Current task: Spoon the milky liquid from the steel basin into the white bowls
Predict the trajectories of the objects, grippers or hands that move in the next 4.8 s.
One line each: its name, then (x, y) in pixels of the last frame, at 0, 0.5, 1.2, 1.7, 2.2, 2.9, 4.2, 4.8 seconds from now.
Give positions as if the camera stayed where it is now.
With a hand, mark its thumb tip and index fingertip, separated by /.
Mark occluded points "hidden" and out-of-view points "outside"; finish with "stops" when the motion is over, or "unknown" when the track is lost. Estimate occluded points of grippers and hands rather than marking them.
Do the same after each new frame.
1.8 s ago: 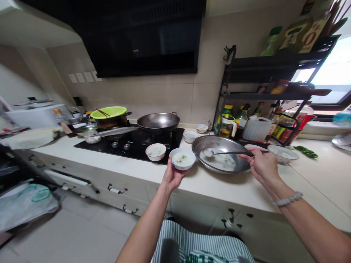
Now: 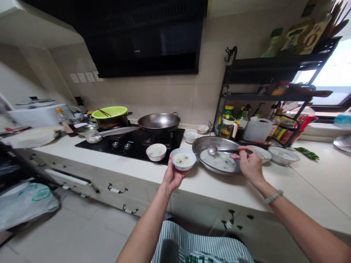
long-handled steel ladle: (230, 151) (230, 154) (233, 155) (234, 155) (229, 149) (212, 157) (232, 155) (233, 155)
right hand: (239, 148)/(238, 148) (242, 151)/(243, 151) (247, 149)/(249, 153) (249, 150)/(250, 152) (246, 144)/(248, 146) (229, 164)/(225, 160) (248, 151)/(251, 152) (248, 151)/(251, 152)

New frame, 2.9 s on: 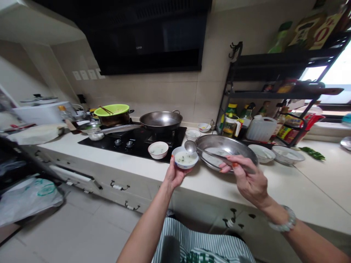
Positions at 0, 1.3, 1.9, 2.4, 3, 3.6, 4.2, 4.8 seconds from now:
long-handled steel ladle: (215, 156) (235, 154) (236, 154) (237, 153) (221, 150) (217, 155) (231, 154) (235, 156)
right hand: (233, 163)/(229, 159) (251, 150)/(255, 151) (252, 150)/(255, 151) (254, 148)/(257, 150) (239, 145)/(239, 146) (236, 159)/(234, 156) (240, 151)/(241, 150) (251, 151)/(255, 153)

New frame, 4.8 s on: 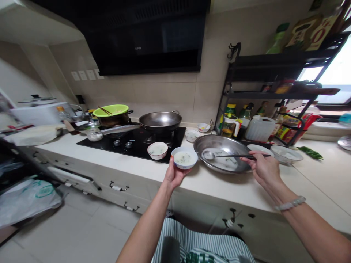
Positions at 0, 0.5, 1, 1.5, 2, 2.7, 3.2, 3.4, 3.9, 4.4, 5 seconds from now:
white bowl with bluish rim: (184, 158) (184, 158) (184, 158) (184, 158) (187, 160) (186, 161) (185, 162) (185, 162) (186, 152) (186, 143) (190, 142)
long-handled steel ladle: (234, 156) (236, 155) (238, 153) (219, 150) (215, 157) (212, 168) (221, 171) (219, 171) (220, 150) (218, 138) (251, 141)
left hand: (172, 155)/(180, 153) (172, 155)/(180, 153) (172, 155)/(180, 153) (174, 155)/(180, 153) (178, 159)/(181, 156) unknown
right hand: (250, 150)/(253, 153) (253, 152)/(255, 153) (253, 149)/(256, 150) (235, 144)/(236, 146) (228, 167)/(224, 161) (229, 181)/(222, 175) (239, 184)/(231, 178) (236, 182)/(229, 177) (236, 160)/(231, 155) (233, 140)/(231, 140) (268, 140)/(264, 143)

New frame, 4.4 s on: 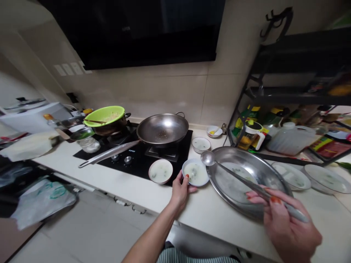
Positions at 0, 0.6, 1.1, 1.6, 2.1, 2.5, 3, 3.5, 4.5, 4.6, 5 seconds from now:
white bowl with bluish rim: (195, 172) (210, 170) stops
long-handled steel ladle: (244, 181) (295, 187) (320, 188) (267, 202) (205, 216) (227, 204) (264, 236) (232, 194) (223, 167) (224, 164) (229, 163)
steel basin: (247, 183) (245, 180) (251, 186) (224, 178) (186, 180) (189, 177) (196, 186) (181, 191) (178, 195) stops
left hand: (189, 173)/(187, 168) (237, 197)/(228, 189) (236, 207)/(228, 192) (201, 202)/(197, 185) (157, 205)/(162, 186) (163, 207)/(163, 189) (178, 227)/(168, 207) (156, 234)/(147, 220) (161, 242)/(153, 233) (163, 241)/(155, 232) (165, 244)/(156, 236)
right hand: (273, 196)/(266, 190) (333, 200)/(318, 195) outside/(336, 195) (323, 234)/(298, 226) (258, 246)/(230, 244) (270, 223)/(249, 228) (314, 235)/(312, 260) (263, 193)/(255, 203) (240, 159)/(229, 162) (241, 154)/(230, 158) (248, 149)/(238, 154)

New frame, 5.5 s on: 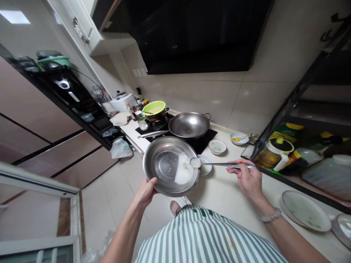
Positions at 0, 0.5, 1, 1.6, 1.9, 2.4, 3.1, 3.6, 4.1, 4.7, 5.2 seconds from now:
long-handled steel ladle: (220, 164) (229, 164) (222, 164) (211, 169) (208, 171) (213, 169) (221, 165) (227, 164) (219, 165) (208, 170) (214, 168)
right hand: (239, 160)/(238, 162) (245, 162)/(243, 163) (236, 181)/(229, 177) (224, 173)/(218, 170) (222, 172)/(217, 172) (228, 166)/(225, 168) (238, 162)/(236, 163) (242, 163)/(239, 163) (230, 177)/(225, 174) (223, 169)/(218, 169) (229, 166)/(227, 166)

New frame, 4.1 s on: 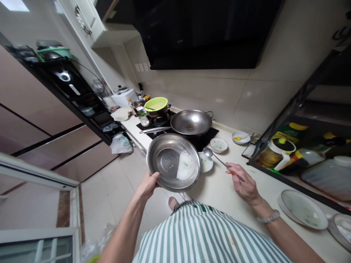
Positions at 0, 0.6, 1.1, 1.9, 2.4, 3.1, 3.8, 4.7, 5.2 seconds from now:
long-handled steel ladle: (222, 162) (211, 167) (216, 165) (231, 160) (222, 164) (208, 170) (213, 168) (216, 168) (219, 170)
steel basin: (173, 162) (177, 162) (176, 163) (169, 163) (166, 164) (172, 167) (173, 168) (163, 165) (161, 166)
left hand: (161, 176)/(161, 172) (164, 175)/(165, 169) (163, 175)/(164, 170) (156, 177)/(157, 174) (154, 179)/(154, 177) (158, 182)/(159, 178) (159, 182)/(159, 178) (151, 180)/(151, 178) (149, 180)/(148, 180)
right hand: (232, 174)/(227, 171) (225, 166)/(220, 165) (232, 163)/(229, 163) (248, 159)/(247, 159) (233, 173)/(227, 170) (224, 169)/(218, 168) (231, 164)/(229, 166) (228, 174)/(224, 171) (208, 171)/(208, 171)

